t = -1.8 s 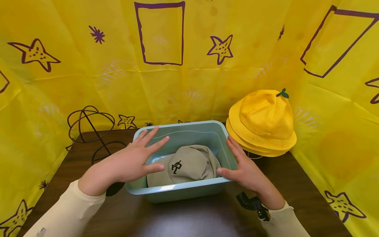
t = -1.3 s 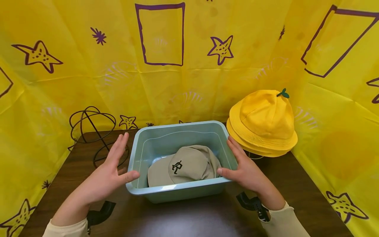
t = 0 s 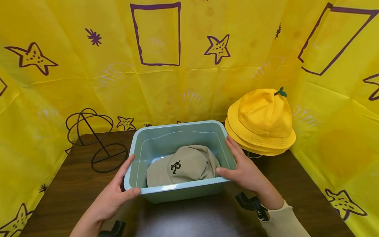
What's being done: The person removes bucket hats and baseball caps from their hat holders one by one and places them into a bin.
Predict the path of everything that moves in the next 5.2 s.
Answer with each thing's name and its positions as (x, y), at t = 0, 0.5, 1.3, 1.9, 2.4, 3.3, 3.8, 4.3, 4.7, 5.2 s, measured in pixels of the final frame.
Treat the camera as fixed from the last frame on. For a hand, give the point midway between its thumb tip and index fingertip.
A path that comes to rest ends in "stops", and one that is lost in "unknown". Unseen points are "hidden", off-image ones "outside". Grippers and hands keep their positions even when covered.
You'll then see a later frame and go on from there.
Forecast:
yellow bucket hat with green sprout: (262, 118) (262, 118) (262, 118) (262, 118) (262, 118) (261, 118) (261, 118) (265, 113) (269, 105) (263, 97)

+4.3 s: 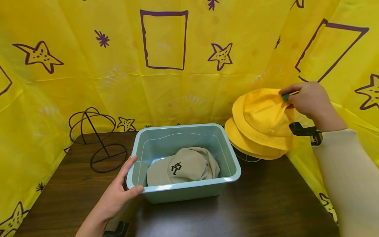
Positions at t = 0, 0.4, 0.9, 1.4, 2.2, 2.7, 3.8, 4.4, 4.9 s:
yellow bucket hat with green sprout: (265, 117) (269, 109) (264, 101) (232, 115) (187, 143) (183, 150) (182, 157) (179, 159) (172, 163)
right hand: (282, 96) (290, 84) (289, 75) (259, 81) (202, 113) (193, 123) (188, 133) (180, 148) (175, 168)

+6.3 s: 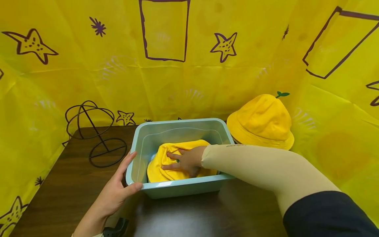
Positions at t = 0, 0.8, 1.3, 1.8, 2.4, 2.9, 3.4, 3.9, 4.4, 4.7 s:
yellow bucket hat with green sprout: (172, 165) (171, 165) (172, 165) (183, 164) stops
yellow bucket hat with green sprout: (262, 122) (262, 122) (262, 122) (262, 122) (262, 122) (262, 122) (262, 122) (262, 122) (268, 128) (268, 128)
right hand: (173, 177) (171, 178) (169, 175) (180, 161) (220, 126) (272, 102) (278, 97) (274, 97) (272, 101) (273, 101)

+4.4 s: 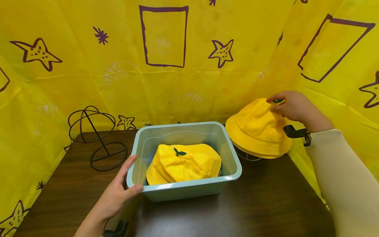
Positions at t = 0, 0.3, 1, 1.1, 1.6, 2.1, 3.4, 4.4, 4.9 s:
yellow bucket hat with green sprout: (259, 127) (259, 127) (262, 118) (262, 116) (267, 109) (268, 101) (205, 131) (182, 150) (181, 144)
right hand: (269, 104) (269, 104) (279, 92) (282, 90) (293, 81) (295, 69) (220, 91) (190, 115) (188, 113)

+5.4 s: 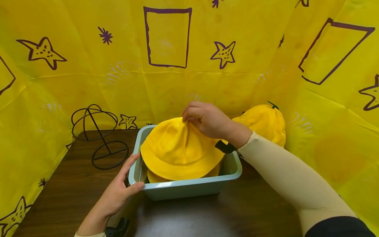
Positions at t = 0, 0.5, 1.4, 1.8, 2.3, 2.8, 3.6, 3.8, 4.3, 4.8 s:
yellow bucket hat with green sprout: (182, 149) (182, 154) (173, 159) (170, 161) (170, 162) (170, 162) (170, 162) (170, 162) (177, 161) (183, 160)
right hand: (184, 120) (186, 131) (175, 165) (173, 169) (174, 173) (175, 175) (177, 176) (175, 174) (184, 171) (193, 161)

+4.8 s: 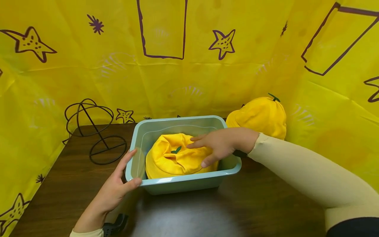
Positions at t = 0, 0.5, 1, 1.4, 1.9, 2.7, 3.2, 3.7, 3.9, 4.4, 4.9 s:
yellow bucket hat with green sprout: (261, 118) (261, 118) (261, 118) (261, 118) (261, 118) (254, 127) (257, 126) (260, 124) (261, 122) (261, 119) (260, 116)
right hand: (191, 157) (213, 135) (263, 113) (280, 105) (274, 99) (266, 106) (267, 102) (272, 97) (274, 94) (270, 89) (264, 90)

